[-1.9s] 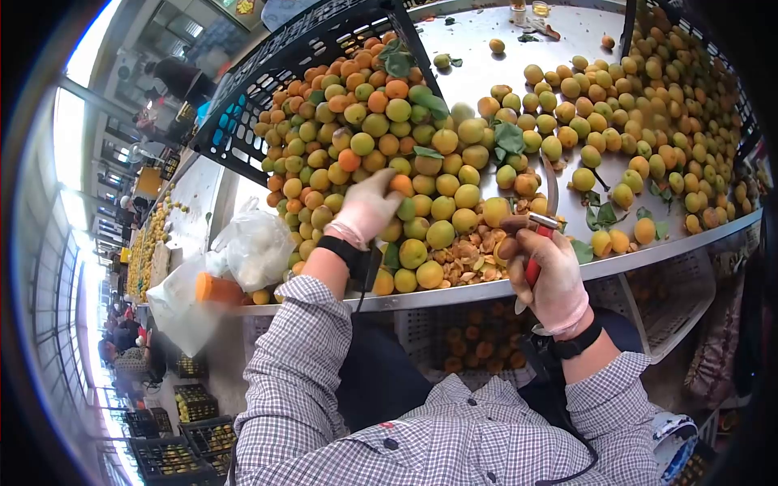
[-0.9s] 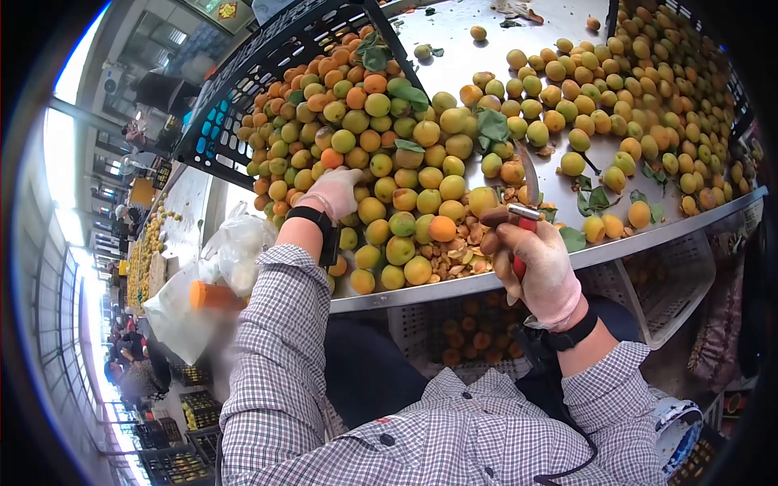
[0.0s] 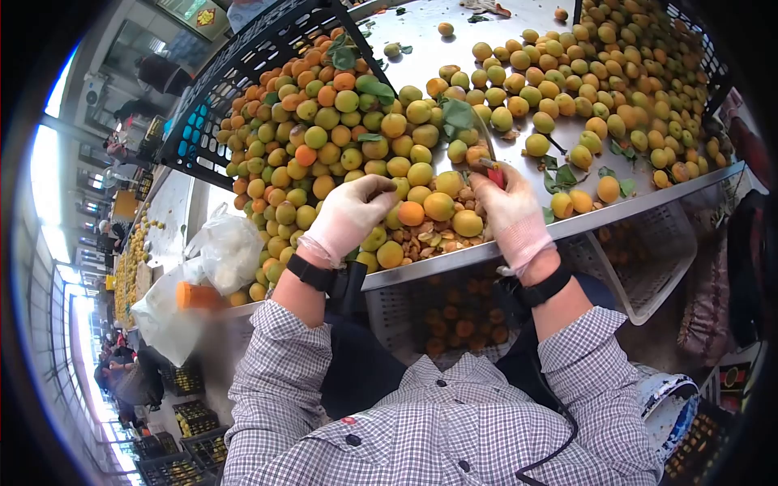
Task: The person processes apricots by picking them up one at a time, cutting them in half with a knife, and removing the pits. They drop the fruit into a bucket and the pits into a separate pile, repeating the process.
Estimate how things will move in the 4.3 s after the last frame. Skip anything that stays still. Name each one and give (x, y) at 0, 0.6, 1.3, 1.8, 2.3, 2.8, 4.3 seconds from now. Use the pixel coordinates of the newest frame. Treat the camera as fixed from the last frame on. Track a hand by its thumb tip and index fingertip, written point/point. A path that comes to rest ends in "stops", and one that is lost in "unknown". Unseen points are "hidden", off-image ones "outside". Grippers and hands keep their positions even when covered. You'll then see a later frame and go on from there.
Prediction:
red-handled curved knife: (492, 168) (431, 201) (483, 252) (679, 372) (689, 453) (639, 183) (438, 189)
orange apricot: (411, 214) (393, 213) (409, 247) (644, 343) hidden hidden hidden
yellow apricot: (449, 185) (448, 203) (445, 233) (658, 360) hidden hidden hidden
left hand: (396, 196)/(393, 187) (392, 220)/(388, 209) (406, 264)/(410, 233) (650, 354)/(648, 319) (662, 423)/(680, 374) (417, 284)/(416, 256) (314, 158)/(296, 138)
right hand: (473, 178)/(472, 178) (441, 213)/(431, 191) (478, 226)/(451, 234) (665, 386)/(655, 360) (694, 441)/(696, 435) (603, 197)/(588, 190) (416, 208)/(418, 206)

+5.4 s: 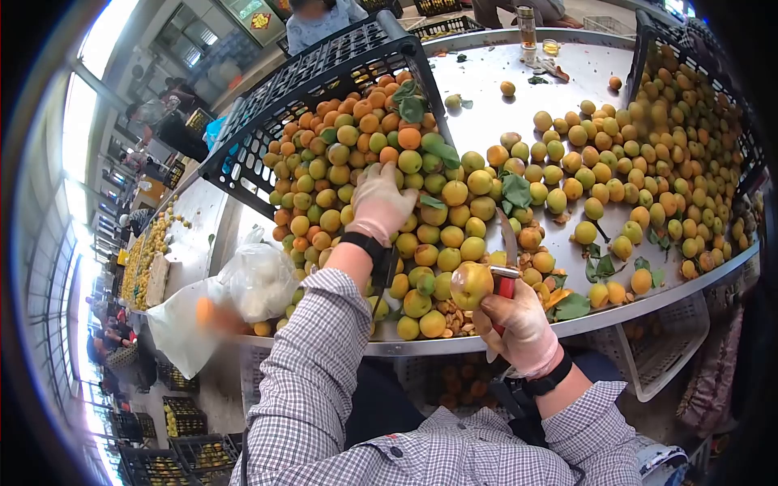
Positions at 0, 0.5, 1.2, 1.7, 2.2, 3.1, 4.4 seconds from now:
red-handled curved knife: (508, 270) (510, 277) (516, 275) (510, 278) (530, 267) (605, 285) (672, 435)
blue and white bucket: (661, 464) (661, 464) (661, 464) (661, 464) (661, 464) (661, 464) (636, 485)
yellow-green apricot with a brown blemish: (472, 284) (473, 293) (476, 294) (470, 298) (490, 276) hidden hidden
golden apricot: hidden hidden hidden hidden (395, 198) (595, 318) hidden
left hand: (410, 189)/(386, 161) (379, 182)/(368, 168) (387, 205)/(362, 194) (386, 210)/(377, 187) (402, 208)/(395, 190) (606, 334)/(593, 280) (398, 320)/(395, 299)
right hand: (487, 297)/(471, 289) (488, 304)/(470, 288) (491, 305)/(472, 284) (482, 310)/(469, 291) (500, 296)/(486, 286) (600, 283)/(588, 270) (669, 428)/(670, 432)

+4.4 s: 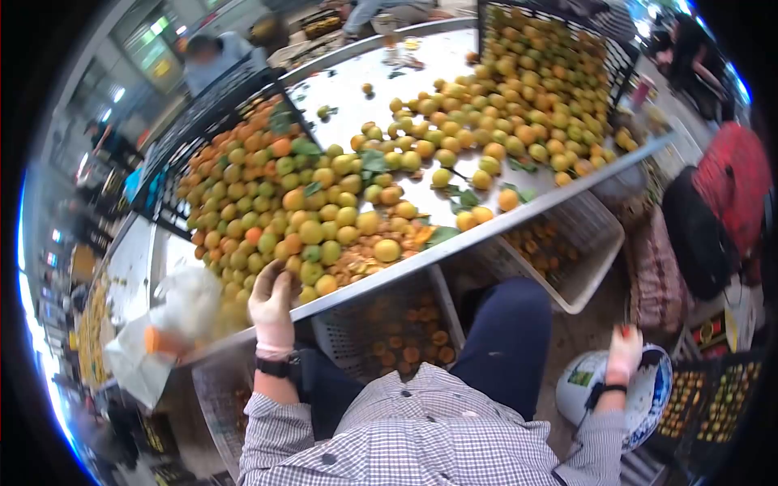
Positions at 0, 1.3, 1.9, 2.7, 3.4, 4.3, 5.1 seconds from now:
red-handled curved knife: (625, 330) (568, 344) (366, 173) (331, 200) (358, 175) (381, 167) (374, 189)
blue and white bucket: (614, 391) (584, 337) (573, 300) stops
yellow-green apricot: hidden hidden (227, 174) (320, 214) (340, 190) (362, 179) (363, 185)
deep orange blemished apricot: hidden hidden hidden hidden hidden (305, 170) (347, 200)
left hand: (285, 274)/(282, 262) (255, 256)/(258, 247) (238, 181)/(224, 175) (323, 228)/(311, 195) (301, 161)/(282, 152) (308, 174)/(295, 162) (328, 200)/(315, 175)
right hand: (616, 325)/(622, 329) (562, 338)/(566, 340) (351, 175)/(353, 190) (319, 203)/(320, 214) (344, 182)/(343, 193) (368, 173)/(363, 183) (378, 169)/(355, 189)

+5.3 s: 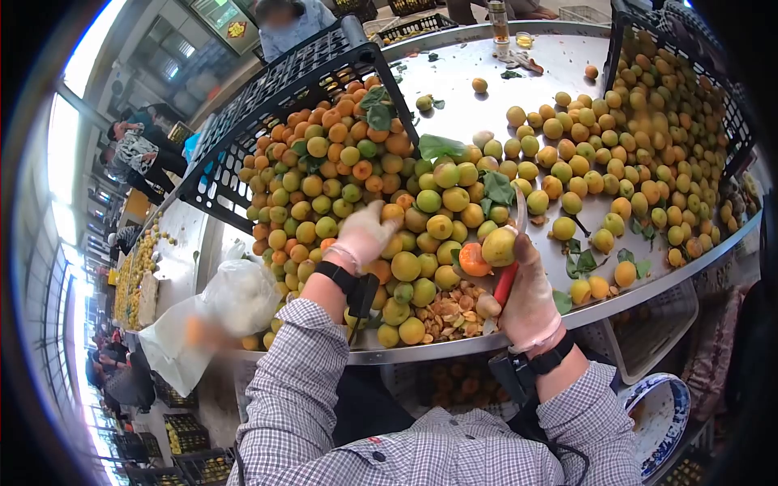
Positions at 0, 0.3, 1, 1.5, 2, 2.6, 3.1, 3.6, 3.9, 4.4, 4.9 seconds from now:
red-handled curved knife: (513, 258) (521, 251) (529, 246) (534, 244) (525, 248) (528, 246) (524, 252) (622, 327) (675, 480) (698, 378) (534, 269)
yellow-green apricot: (500, 247) (507, 243) (513, 244) (518, 244) (511, 246) (512, 248) (505, 248) (597, 340) (691, 460) hidden hidden
deep orange blemished apricot: (475, 259) (478, 252) (486, 251) (492, 251) (483, 253) (485, 254) (482, 255) hidden hidden hidden hidden
yellow apricot: hidden hidden hidden hidden hidden hidden (379, 198) (546, 305) (691, 454) hidden hidden
left hand: (398, 214)/(379, 194) (435, 254)/(426, 238) (380, 184)/(350, 173) (373, 171)/(372, 165) (366, 182)/(359, 183) (382, 210)/(376, 193) (374, 196)/(379, 191) (538, 320)/(547, 282) (667, 473)/(698, 430) (543, 399)/(539, 385) (394, 313)/(386, 295)
right hand: (531, 231)/(489, 240) (541, 234)/(495, 233) (549, 233)/(501, 232) (556, 235)/(505, 234) (546, 237)/(496, 234) (548, 238)/(494, 236) (537, 240)/(492, 236) (619, 344)/(585, 325) (695, 465)/(697, 440) (694, 380)/(686, 368) (513, 276)/(501, 270)

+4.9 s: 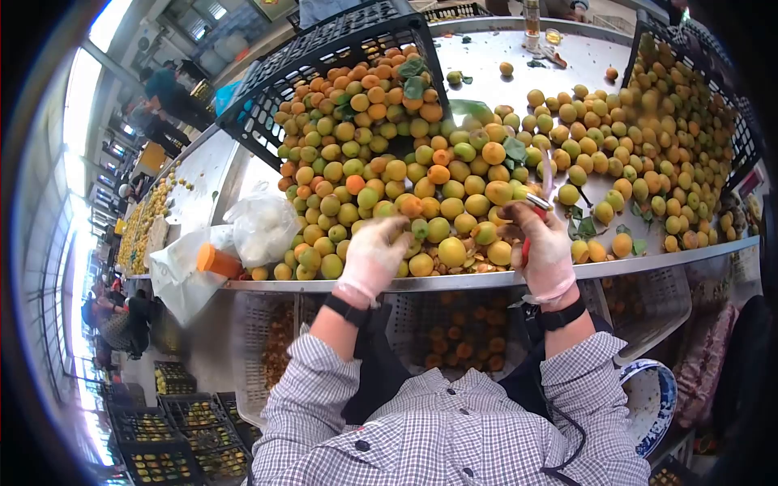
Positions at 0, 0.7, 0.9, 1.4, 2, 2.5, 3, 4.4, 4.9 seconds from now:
red-handled curved knife: (539, 204) (504, 221) (492, 229) (531, 206) (543, 189) (529, 205) (539, 216) (551, 199) (554, 204)
light orange apricot: (410, 208) (433, 227) (467, 253) (500, 219) (514, 199) (514, 211) (514, 221) (524, 205) (527, 210)
green apricot with a brown spot: hidden hidden hidden hidden (486, 135) (526, 189) (687, 411) hidden hidden
left hand: (411, 237)/(405, 221) (428, 231)/(429, 216) (458, 253)/(460, 239) (465, 180)/(456, 168) (478, 147)/(478, 113) (512, 210)/(504, 151) (647, 359)/(685, 294) (490, 122)/(484, 108) (513, 134)/(509, 121)
right hand: (520, 206)/(510, 204) (487, 226)/(481, 226) (474, 241)/(472, 239) (509, 211)/(506, 213) (524, 192)/(520, 197) (511, 203)/(506, 209) (526, 211)/(516, 211) (535, 198)/(531, 206) (537, 204)/(531, 210)

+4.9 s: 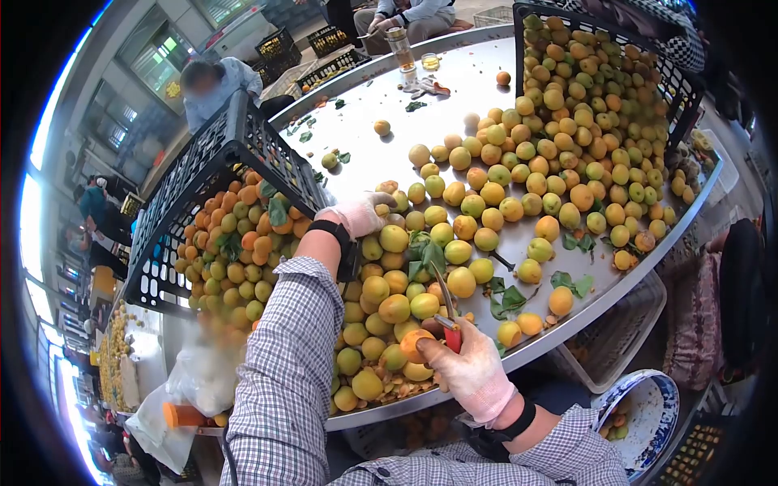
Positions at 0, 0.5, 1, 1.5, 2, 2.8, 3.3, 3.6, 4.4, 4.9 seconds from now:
red-handled curved knife: (450, 323) (453, 322) (466, 316) (480, 313) (495, 310) (473, 311) (511, 308) (476, 308) (448, 323) (420, 333)
light orange apricot: (417, 345) (421, 343) (431, 327) (443, 327) (455, 328) (438, 324) (471, 320) (438, 327) (422, 344) hidden
yellow apricot: hidden hidden (463, 200) outside hidden hidden hidden hidden hidden hidden
large green leaf: hidden hidden hidden hidden hidden hidden hidden hidden (349, 281) (274, 256)
left hand: (396, 224)/(390, 204) (398, 248)/(398, 230) (464, 202)/(460, 179) (611, 380)/(625, 282) (400, 218)/(389, 179) (525, 237)/(505, 196) (493, 278)/(482, 232) (421, 245)/(400, 218) (311, 272)/(317, 258) (251, 249)/(253, 240)
right hand: (422, 343)/(426, 334) (427, 342)/(431, 337) (443, 318)/(435, 323) (482, 309)/(468, 307) (469, 324)/(463, 320) (453, 313)/(442, 319) (486, 313)/(475, 311) (448, 322)/(449, 315) (421, 341)/(430, 332) (401, 354)/(408, 344)

